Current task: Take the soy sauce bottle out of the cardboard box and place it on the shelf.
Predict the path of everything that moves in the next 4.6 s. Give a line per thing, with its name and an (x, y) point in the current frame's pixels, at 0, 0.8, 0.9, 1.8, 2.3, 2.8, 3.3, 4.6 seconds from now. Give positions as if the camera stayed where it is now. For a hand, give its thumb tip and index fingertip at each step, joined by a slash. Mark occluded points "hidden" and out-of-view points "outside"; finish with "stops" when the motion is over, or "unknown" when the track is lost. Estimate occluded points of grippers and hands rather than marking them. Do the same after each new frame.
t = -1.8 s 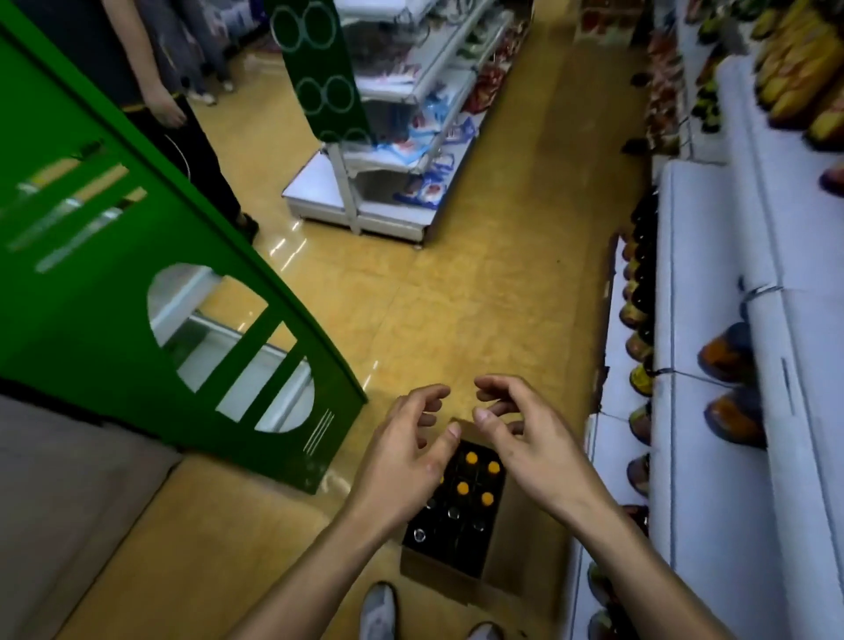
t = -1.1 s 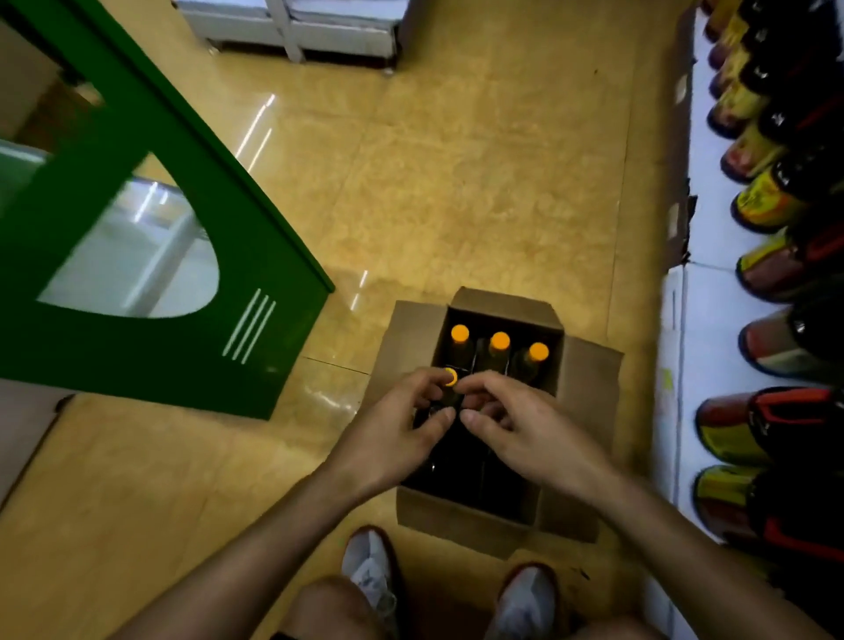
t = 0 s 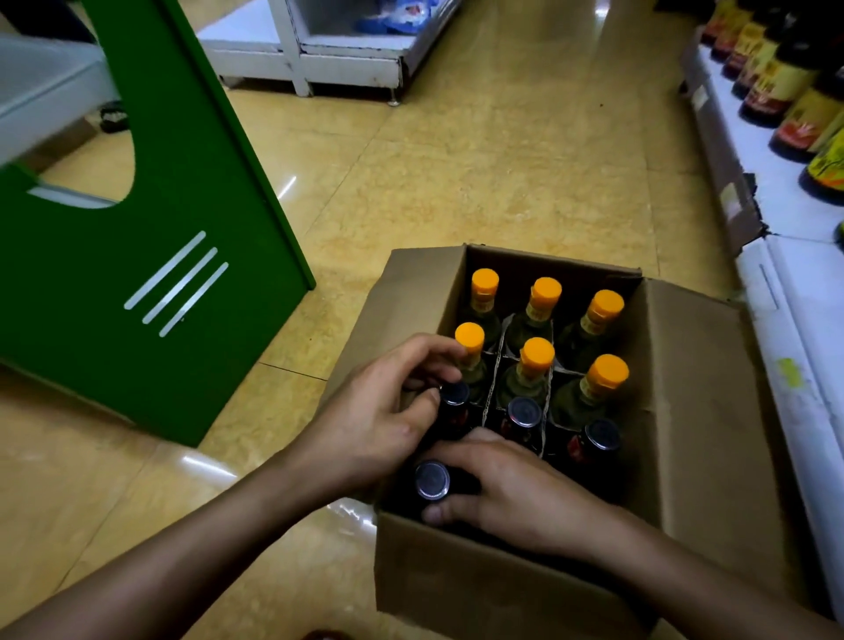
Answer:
dark soy sauce bottle with white label: (433, 494) (460, 417) (477, 369) (540, 277) (564, 274) (540, 239) (538, 254) hidden
left hand: (426, 394)/(465, 355) (490, 475)/(500, 346) (496, 478)/(502, 372) (543, 425)/(522, 329) (563, 458)/(554, 365) (536, 407)/(519, 339) (547, 409)/(521, 338) unknown
right hand: (420, 507)/(404, 456) (467, 301)/(466, 298) (514, 240)/(498, 251) (498, 310)/(529, 237) (558, 309)/(513, 261) (489, 356)/(515, 259) (493, 351)/(521, 277) unknown

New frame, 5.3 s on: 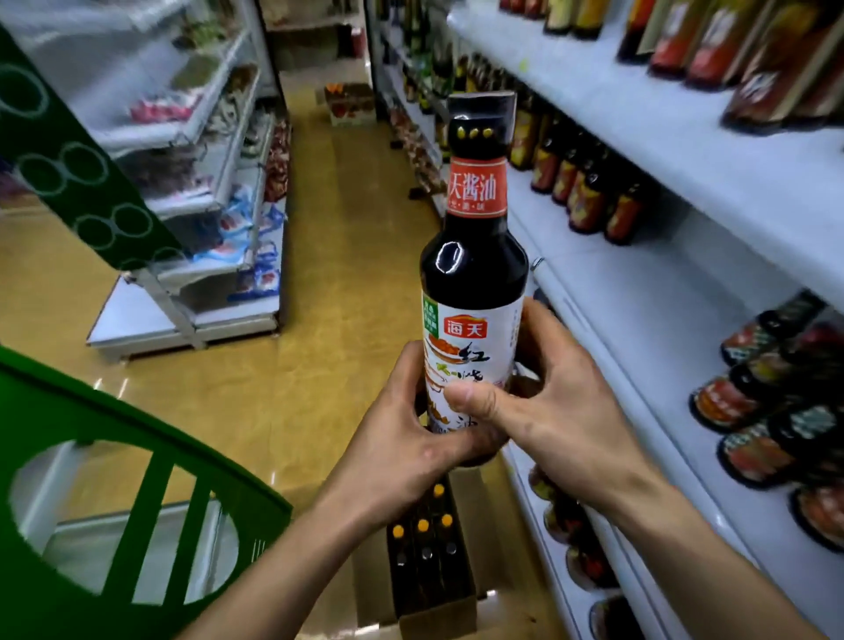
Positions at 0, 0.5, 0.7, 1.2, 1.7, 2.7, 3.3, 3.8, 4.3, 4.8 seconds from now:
dark soy sauce bottle with white label: (472, 297) outside outside hidden hidden hidden hidden hidden hidden hidden
left hand: (493, 429)/(473, 358) outside outside unknown
right hand: (444, 388)/(468, 310) outside outside unknown

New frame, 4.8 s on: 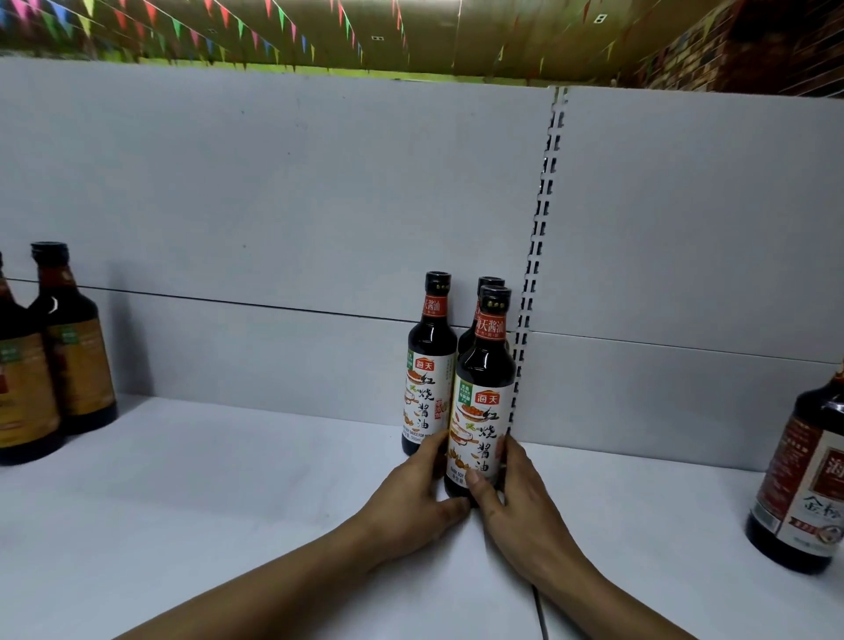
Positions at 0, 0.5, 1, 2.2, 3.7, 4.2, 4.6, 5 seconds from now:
left hand: (465, 501)/(458, 425) (432, 475)/(415, 417) outside unknown
right hand: (468, 465)/(492, 425) (448, 448)/(454, 435) outside unknown

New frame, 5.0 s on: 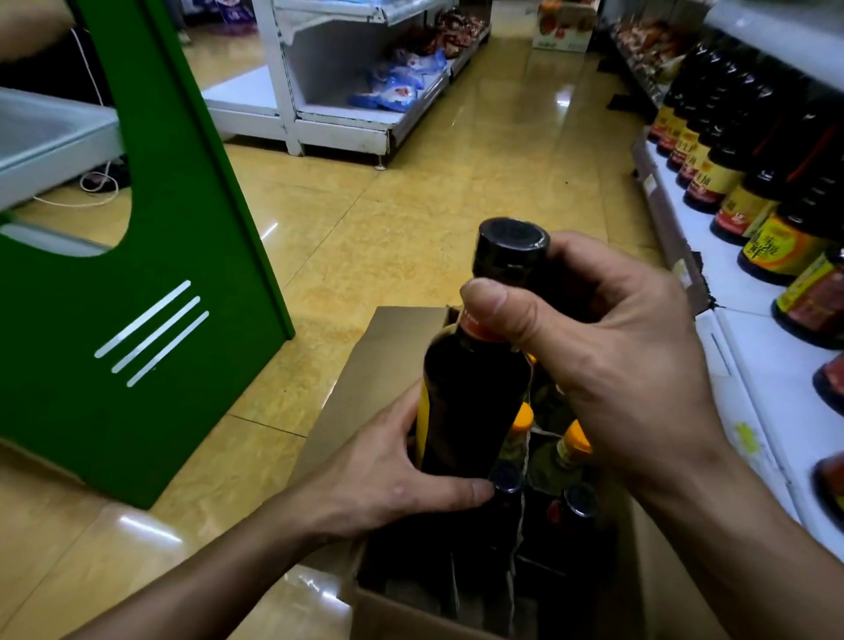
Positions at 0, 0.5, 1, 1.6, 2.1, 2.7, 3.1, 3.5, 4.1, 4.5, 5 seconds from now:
dark soy sauce bottle with white label: (475, 383) (475, 354) (516, 295) (501, 310) (502, 307) (503, 275) outside hidden hidden hidden hidden
left hand: (488, 485)/(476, 394) (472, 429)/(479, 376) (496, 487)/(506, 397) (500, 451)/(470, 393) (509, 458)/(489, 388) (505, 433)/(490, 369) (665, 167)/(600, 91) unknown
right hand: (482, 298)/(485, 276) (408, 415)/(478, 301) (493, 370)/(496, 287) (439, 388)/(494, 312) (458, 396)/(487, 317) (479, 357)/(485, 296) outside unknown

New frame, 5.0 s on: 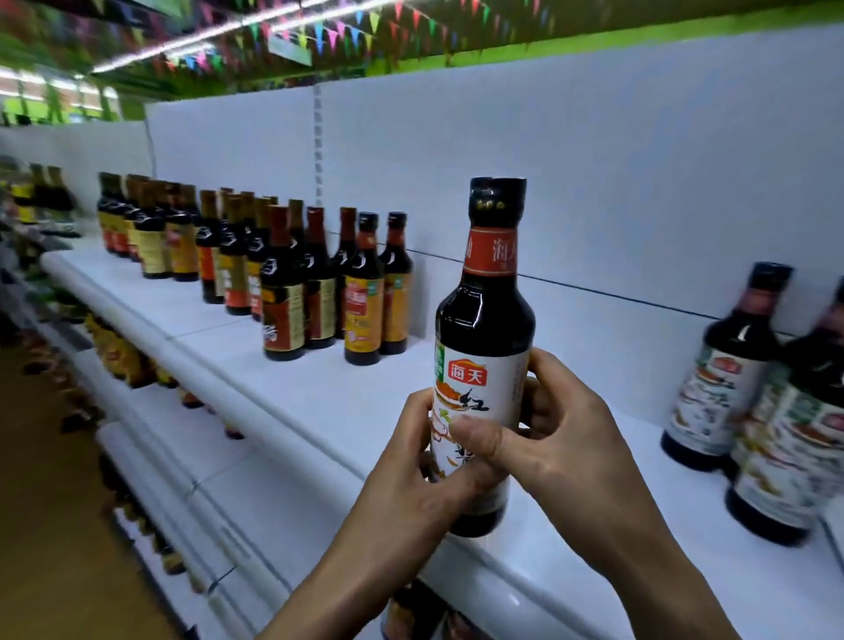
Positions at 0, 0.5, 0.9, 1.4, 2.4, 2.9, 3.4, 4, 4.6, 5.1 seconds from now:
dark soy sauce bottle with white label: (804, 435) (804, 435) (804, 435) (804, 435) (804, 435) (825, 423) stops
dark soy sauce bottle with white label: (483, 359) (630, 381) (687, 421) (700, 420) (726, 398) (732, 394) stops
left hand: (497, 457)/(484, 404) (631, 465)/(625, 413) (688, 503)/(681, 446) (710, 520)/(693, 438) (737, 482)/(702, 414) (740, 478)/(716, 407) (752, 467)/(718, 397) (752, 477)/(710, 404) stops
right hand: (453, 436)/(475, 368) (591, 425)/(625, 372) (647, 455)/(681, 407) (659, 458)/(709, 394) (818, 482)/outside (774, 486)/(807, 462) (766, 486)/(802, 468) (760, 483)/(811, 479) stops

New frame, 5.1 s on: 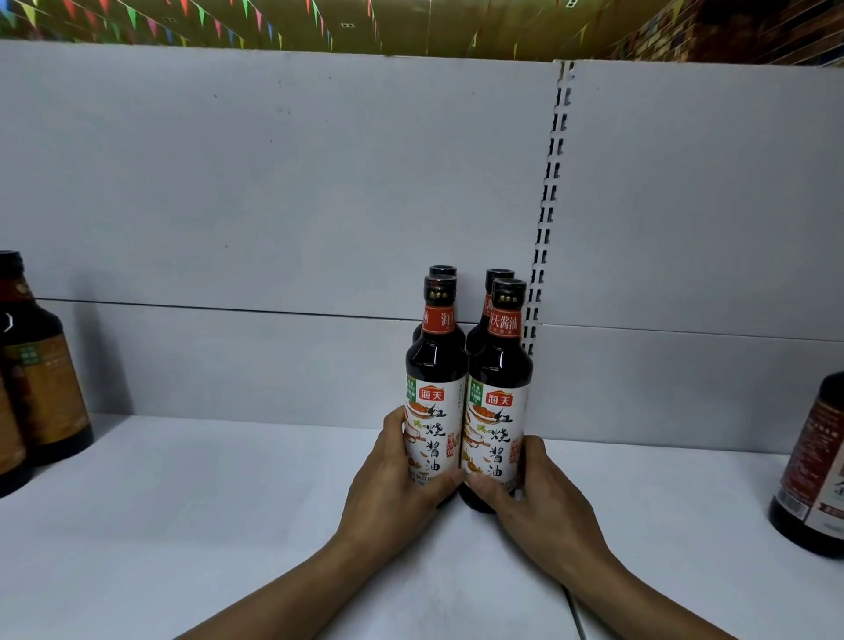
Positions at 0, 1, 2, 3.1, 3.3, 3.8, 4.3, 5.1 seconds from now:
left hand: (465, 472)/(423, 406) (409, 430)/(401, 442) unknown
right hand: (470, 469)/(501, 447) (424, 470)/(437, 482) unknown

